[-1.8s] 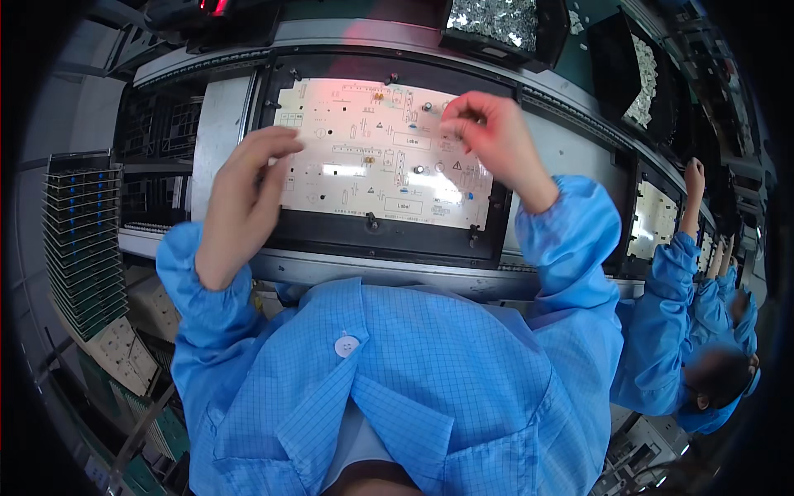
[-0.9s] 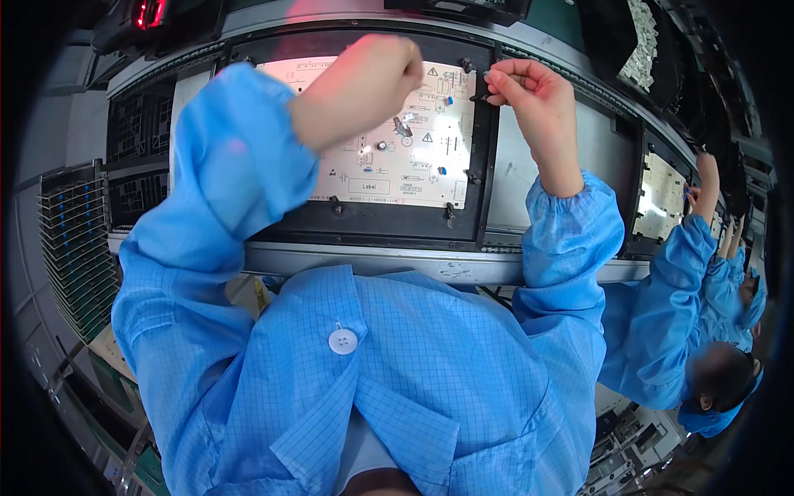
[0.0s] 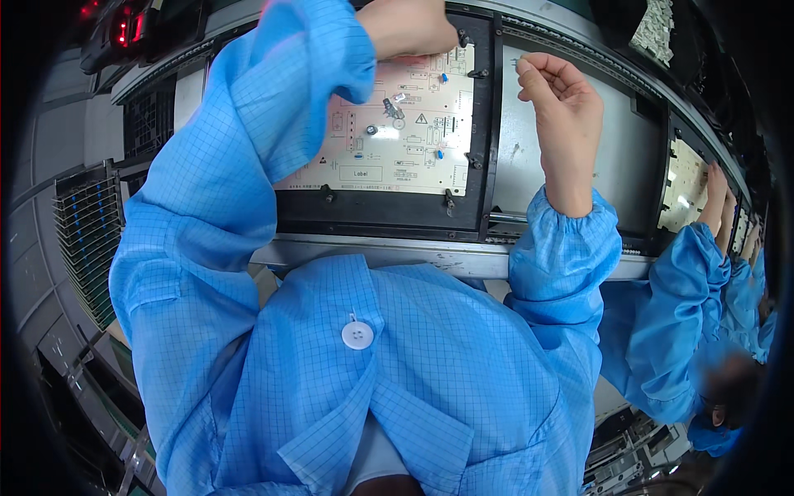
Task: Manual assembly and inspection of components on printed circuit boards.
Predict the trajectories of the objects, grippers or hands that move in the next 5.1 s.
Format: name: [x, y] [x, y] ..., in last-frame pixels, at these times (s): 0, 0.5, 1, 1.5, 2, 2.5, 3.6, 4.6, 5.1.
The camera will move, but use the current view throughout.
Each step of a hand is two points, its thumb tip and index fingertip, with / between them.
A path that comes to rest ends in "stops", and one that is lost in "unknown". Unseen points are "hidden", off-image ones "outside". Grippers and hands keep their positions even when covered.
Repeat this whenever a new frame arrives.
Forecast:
left hand: [431, 34]/[420, 35] [414, 47]/[403, 41] [404, 101]/[394, 91] [382, 76]/[391, 66] [421, 39]/[418, 41] [426, 38]/[407, 44] [438, 36]/[420, 42] outside outside
right hand: [517, 61]/[517, 55] [474, 50]/[495, 27] [472, 48]/[496, 25] [456, 59]/[461, 33] [444, 93]/[446, 91] [511, 79]/[515, 77] [490, 51]/[491, 45] [481, 46]/[506, 31] [432, 106]/[421, 98]

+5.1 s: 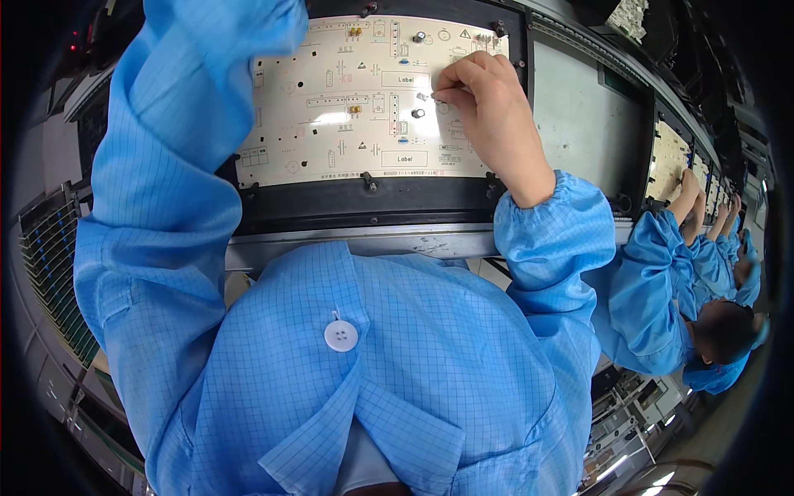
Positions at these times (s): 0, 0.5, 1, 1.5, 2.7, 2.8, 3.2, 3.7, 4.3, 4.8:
left hand: outside [457, 96]/[458, 85] [474, 89]/[467, 81] [477, 80]/[461, 77] [428, 51]/[427, 48] [436, 57]/[435, 52] [488, 88]/[482, 81] [504, 89]/[485, 88] [513, 92]/[499, 86] [217, 116]/[236, 71]
right hand: [457, 88]/[446, 80] [513, 87]/[510, 78] [515, 88]/[513, 78] [499, 103]/[512, 89] [461, 91]/[464, 84] [480, 90]/[481, 83] [574, 113]/[571, 104] [581, 117]/[579, 107] [535, 108]/[540, 95] [549, 116]/[560, 101]

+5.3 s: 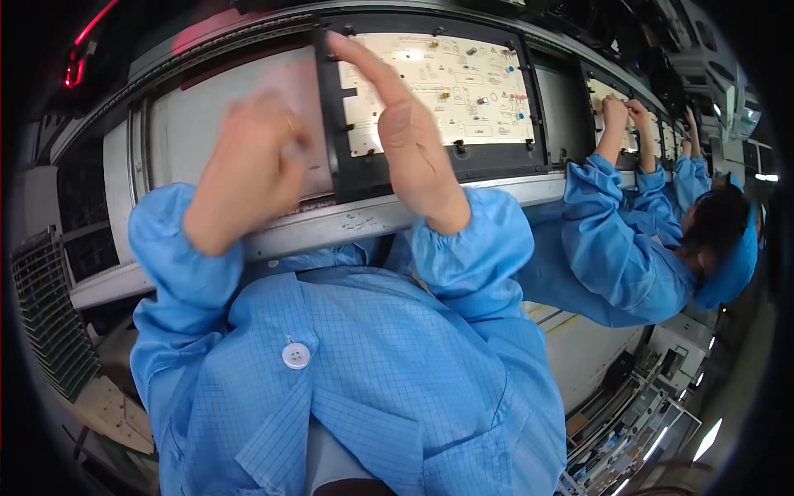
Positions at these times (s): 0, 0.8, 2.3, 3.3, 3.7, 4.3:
cream printed circuit board: [444, 91] hidden [532, 95] stops
black board carrier tray: [440, 99] hidden [530, 98] stops
black board carrier tray: hidden outside [215, 176] [241, 134] [242, 141] [242, 141]
cream printed circuit board: hidden hidden hidden [78, 402] [80, 439] hidden
left hand: [286, 158]/[297, 151] outside [102, 230]/[122, 226] [91, 396]/[88, 404] [92, 429]/[89, 440] unknown
right hand: [401, 109]/[339, 48] [186, 416]/[167, 407] [359, 178]/[357, 134] [378, 87]/[375, 51] [303, 121]/[283, 75] [190, 57]/outside

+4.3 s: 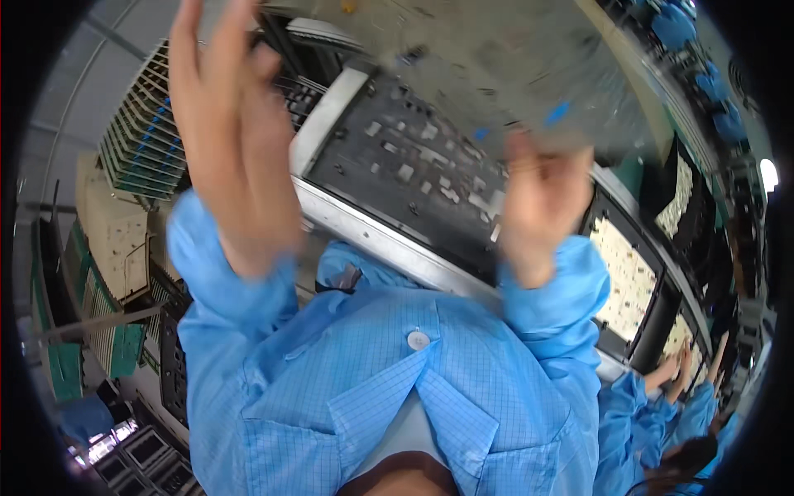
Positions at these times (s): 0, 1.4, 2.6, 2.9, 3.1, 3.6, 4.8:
cream printed circuit board: [496, 68] [452, 179] stops
left hand: [303, 81]/[251, 3] [387, 116]/[405, 82] [425, 217]/[422, 203] [366, 193]/[370, 167] [363, 189]/[366, 173] [364, 150]/[365, 137] [409, 95]/[416, 93]
right hand: [511, 136]/[533, 88] [548, 198]/[563, 165] [499, 255]/[508, 234] [514, 250]/[519, 235] [534, 242]/[549, 229] [532, 246]/[541, 242] [587, 197]/[590, 178]

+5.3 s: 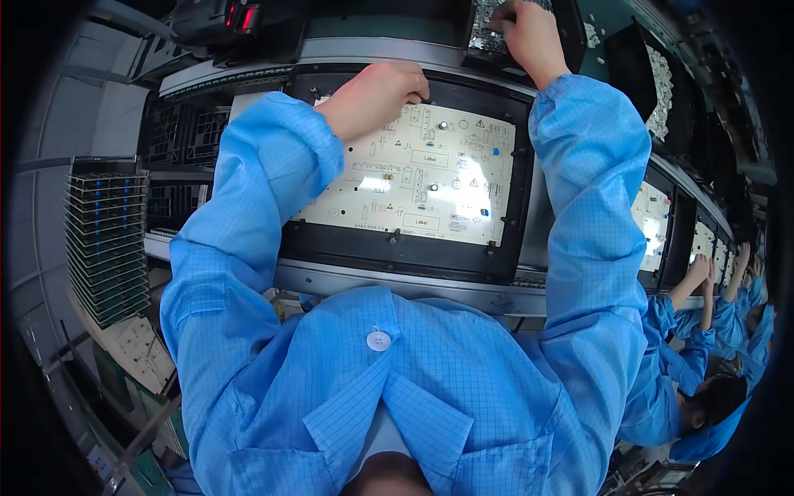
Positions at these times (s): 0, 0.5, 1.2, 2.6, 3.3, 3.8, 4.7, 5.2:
bunch of small metal terminals: [499, 24] [486, 60] [453, 154] [455, 164] stops
left hand: [415, 100]/[421, 92] [390, 101]/[415, 85] [300, 335]/[296, 335] [456, 156]/[461, 146] [477, 120]/[473, 118] [473, 118]/[472, 118] [484, 112]/[475, 107] [447, 132]/[452, 129]
right hand: [513, 19]/[510, 19] [486, 52]/[481, 47] [463, 144]/[454, 134] [541, 157]/[537, 146] [564, 158]/[556, 149] [567, 159]/[558, 147] [557, 152]/[553, 143] [510, 128]/[528, 111]

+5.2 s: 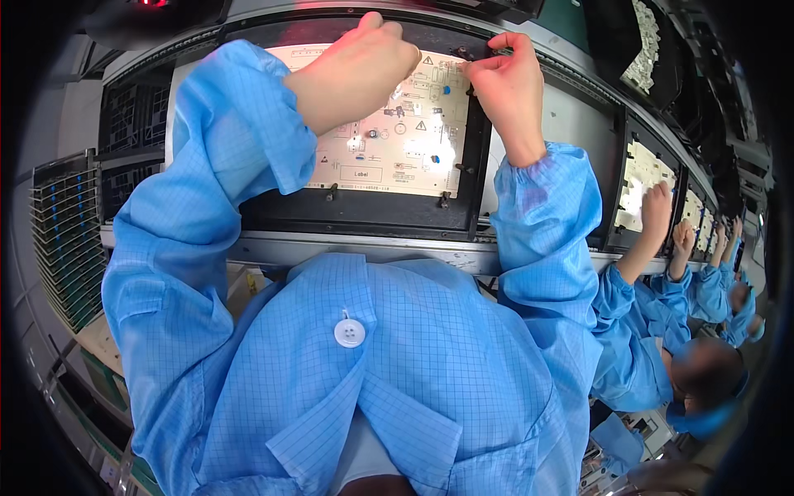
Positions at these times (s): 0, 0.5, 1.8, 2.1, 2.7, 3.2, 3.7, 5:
left hand: [392, 71]/[397, 68] [389, 82]/[393, 81] [430, 56]/[420, 62] [446, 63]/[425, 72] [397, 89]/[390, 84] [400, 75]/[395, 69] [428, 102]/[431, 93] [472, 127]/[461, 121]
right hand: [469, 66]/[491, 48] [464, 62]/[494, 41] [500, 102]/[498, 102] [494, 97]/[493, 92] [476, 65]/[488, 51] [489, 66]/[498, 55] [491, 101]/[492, 99] [489, 133]/[488, 126]

